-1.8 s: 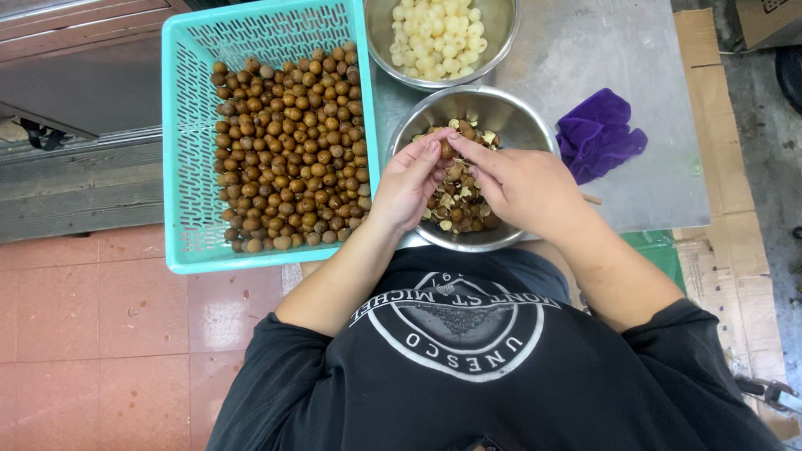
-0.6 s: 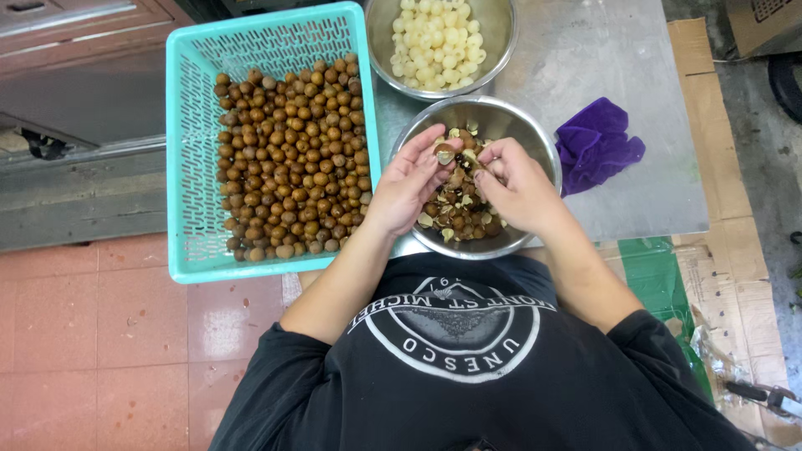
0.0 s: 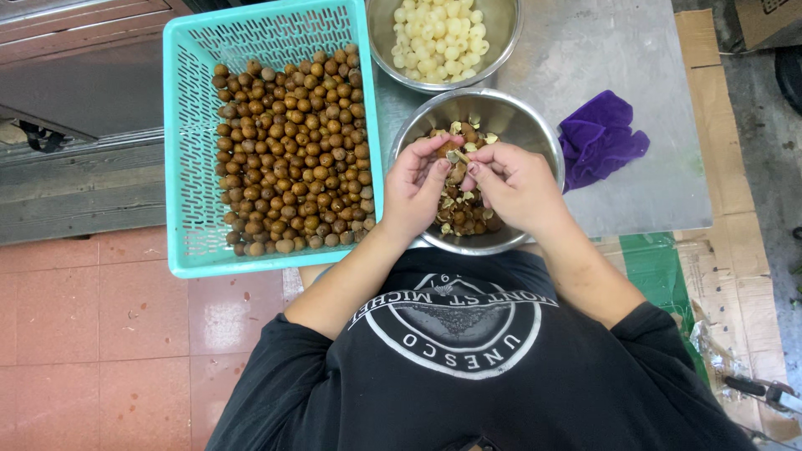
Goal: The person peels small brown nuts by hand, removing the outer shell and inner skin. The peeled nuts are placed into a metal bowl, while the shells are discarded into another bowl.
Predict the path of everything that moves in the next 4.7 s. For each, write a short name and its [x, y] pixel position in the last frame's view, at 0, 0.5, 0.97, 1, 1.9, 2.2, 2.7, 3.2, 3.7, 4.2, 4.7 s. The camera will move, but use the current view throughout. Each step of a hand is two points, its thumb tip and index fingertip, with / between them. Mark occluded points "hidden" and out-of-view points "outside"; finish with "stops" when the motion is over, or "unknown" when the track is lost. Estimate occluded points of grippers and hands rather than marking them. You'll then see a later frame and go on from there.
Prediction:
thin wooden-handled pitting tool: [474, 165] [523, 193] [530, 185] [530, 184] [486, 188] [492, 181] [490, 178] [486, 171] [476, 157] [493, 157] [489, 171]
small round brown longan: [445, 155] [449, 168] [452, 165] [452, 165] [453, 186] [452, 177] [451, 157] [456, 165] [452, 163] [449, 157] [438, 149]
left hand: [447, 166]/[448, 141] [443, 148]/[452, 161] [452, 176]/[452, 155] [452, 175]/[453, 155] [444, 169]/[451, 199] [446, 157]/[451, 194] [448, 171]/[454, 137] [448, 171]/[457, 150] [440, 164]/[449, 151] [437, 162]/[443, 142] [425, 153]/[427, 139]
right hand: [475, 170]/[469, 166] [463, 183]/[475, 179] [472, 179]/[480, 173] [472, 180]/[480, 173] [465, 188]/[466, 208] [473, 179]/[469, 196] [468, 178]/[466, 151] [467, 167]/[468, 162] [467, 155]/[473, 147] [472, 166]/[469, 143] [482, 172]/[477, 140]

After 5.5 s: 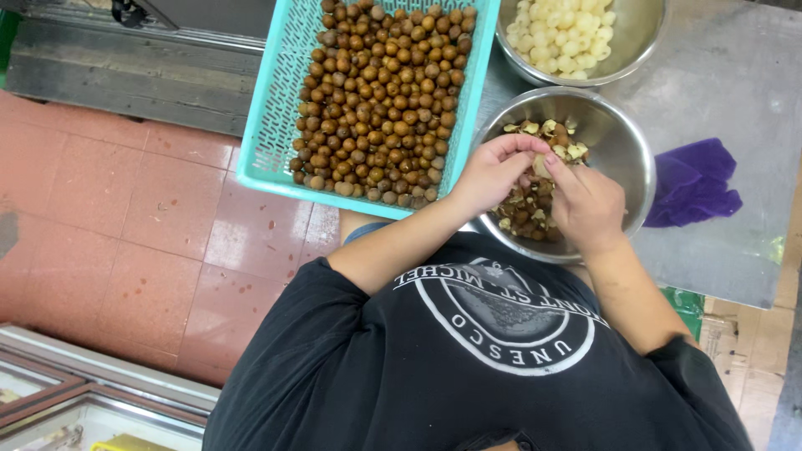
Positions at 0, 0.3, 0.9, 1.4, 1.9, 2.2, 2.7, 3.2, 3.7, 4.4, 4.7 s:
thin wooden-handled pitting tool: hidden hidden [578, 173] [637, 184] [631, 182] [618, 193] [607, 171] [591, 166] [645, 209] [636, 214] [629, 217]
small round brown longan: [543, 164] [630, 48] hidden hidden hidden hidden hidden hidden hidden hidden hidden
small round brown longan: hidden hidden [469, 63] [547, 134] [552, 140] [552, 149] [559, 139] [567, 143] [564, 161] [566, 165] [563, 168]
left hand: [533, 153]/[547, 146] [504, 117]/[514, 106] [461, 58]/[477, 54] [531, 122]/[553, 122] [543, 134]/[558, 131] [543, 139]/[548, 147] [551, 139]/[569, 125] [561, 151]/[577, 126] [561, 148]/[564, 154] [561, 171]/[572, 154] [557, 170]/[569, 154]
right hand: [561, 181]/[549, 157] [625, 74]/[648, 28] [564, 172]/[549, 146] [576, 166]/[568, 121] [573, 166]/[574, 128] [571, 167]/[570, 139] [594, 171]/[601, 153] [595, 169]/[588, 155] [584, 179]/[592, 171] [584, 182]/[586, 182] [577, 183]/[581, 182]

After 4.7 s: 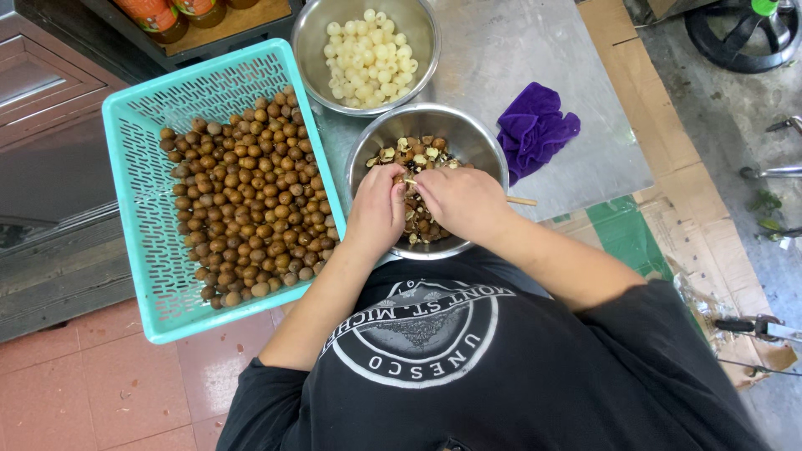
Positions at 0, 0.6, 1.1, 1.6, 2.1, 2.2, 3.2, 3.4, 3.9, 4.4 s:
thin wooden-handled pitting tool: [471, 192] [463, 194] [420, 187] [422, 173] [407, 162] [408, 160] [424, 159] [424, 163] [429, 162] [413, 169]
small round brown longan: [402, 180] [396, 203] [389, 186] [390, 175] [394, 176] [394, 176] [386, 177] [383, 177] [384, 166] [388, 173]
left hand: [400, 185]/[399, 168] [386, 175]/[398, 212] [374, 164]/[399, 191] [384, 188]/[386, 159] [385, 184]/[387, 163] [384, 183]/[387, 163] [402, 181]/[397, 161] [390, 177]/[394, 164] [376, 171]/[383, 153] [392, 178]/[389, 161]
right hand: [417, 188]/[422, 184] [419, 207]/[410, 193] [406, 184]/[405, 201] [409, 179]/[409, 169] [404, 169]/[404, 157] [406, 166]/[407, 155] [406, 167]/[405, 170] [405, 170]/[406, 173] [414, 173]/[409, 143] [400, 172]/[399, 163]

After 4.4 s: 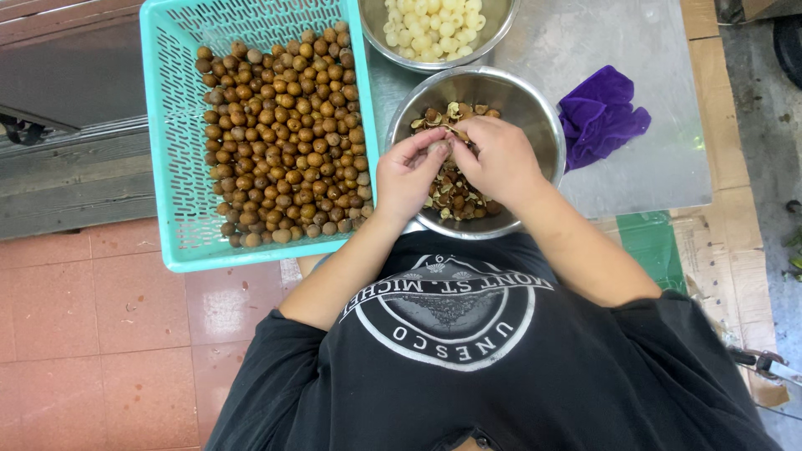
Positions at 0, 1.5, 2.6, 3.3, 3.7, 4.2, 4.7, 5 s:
thin wooden-handled pitting tool: [469, 143] [502, 158] [501, 177] [489, 184] [487, 186] [506, 165] [506, 165] [510, 147]
small round brown longan: hidden hidden hidden hidden [328, 133] [424, 151] [441, 157] [449, 164]
left hand: [441, 149]/[442, 130] [337, 76]/[340, 77] [342, 182]/[361, 167] [350, 158]/[354, 147] [333, 136]/[334, 124] [416, 141]/[437, 138] [434, 157]/[451, 156] [438, 159]/[461, 159]
right hand: [454, 143]/[455, 134] [484, 160]/[489, 127] [486, 184]/[483, 162] [482, 191]/[468, 177] [470, 190]/[459, 154] [457, 170]/[430, 136] [461, 159]/[442, 139] [487, 145]/[475, 118]

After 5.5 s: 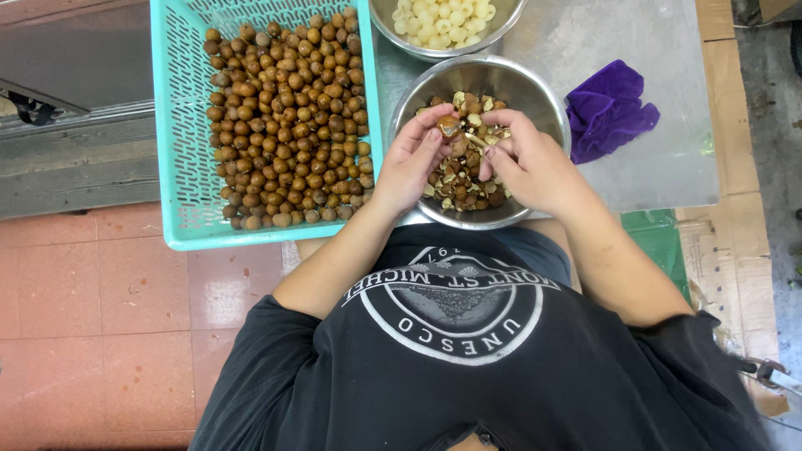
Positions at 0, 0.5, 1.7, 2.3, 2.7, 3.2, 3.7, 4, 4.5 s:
thin wooden-handled pitting tool: [491, 149] [489, 152] [528, 181] [486, 171] [488, 166] [491, 149] [489, 128] [529, 149] [580, 192]
small round brown longan: [447, 127] [458, 142] [455, 161] [450, 156] [448, 153] [456, 144] [458, 144] hidden hidden
left hand: [438, 134]/[450, 111] [449, 147]/[456, 122] [450, 151]/[450, 153] [440, 128]/[454, 167] [439, 133]/[456, 164] [447, 153]/[456, 127] [452, 143]/[462, 128] [387, 121]/[384, 87] [356, 174]/[355, 162]
right hand: [492, 153]/[488, 129] [483, 149]/[480, 148] [470, 172]/[477, 167] [470, 162]/[464, 176] [470, 158]/[469, 171] [475, 154]/[478, 141] [471, 137]/[470, 135] [515, 168]/[518, 134] [512, 193]/[520, 170]

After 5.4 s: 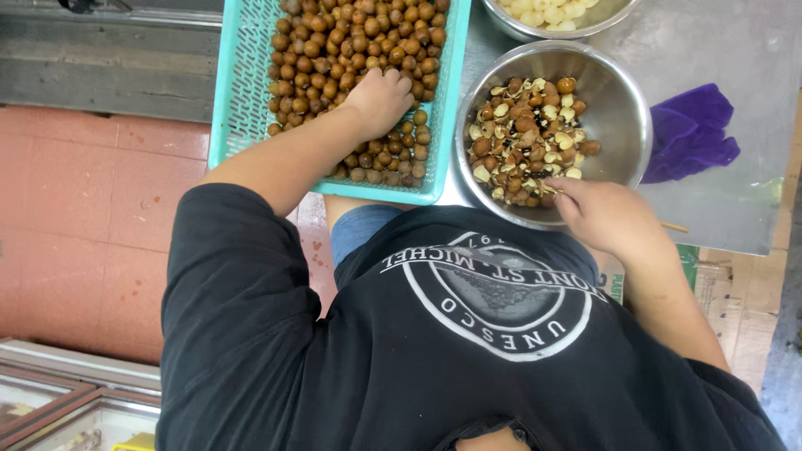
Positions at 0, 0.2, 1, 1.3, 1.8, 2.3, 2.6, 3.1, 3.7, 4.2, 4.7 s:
thin wooden-handled pitting tool: [614, 208] [582, 203] [553, 179] [575, 165] [615, 163] [628, 166] [622, 169] [605, 164] [595, 124] [542, 132] [589, 165]
small round brown longan: hidden hidden [443, 95] [499, 109] [531, 113] [531, 129] [527, 130] [527, 123] [505, 153] [521, 109] [524, 118]
left hand: [392, 113]/[397, 105] [391, 117]/[398, 107] [437, 105]/[450, 81] [489, 105]/[512, 86] [513, 127]/[532, 89] [518, 135]/[538, 105] [520, 140]/[536, 109] [524, 134]/[536, 103] [511, 147]/[526, 131] [509, 111]/[525, 84] [516, 126]/[530, 98]
right hand: [561, 197]/[550, 185] [557, 199]/[545, 183] [543, 182]/[531, 160] [550, 153]/[541, 119] [568, 150]/[563, 106] [565, 159]/[550, 117] [559, 163]/[543, 120] [550, 144]/[545, 114] [570, 108]/[561, 89] [544, 141]/[538, 131] [548, 136]/[550, 125]

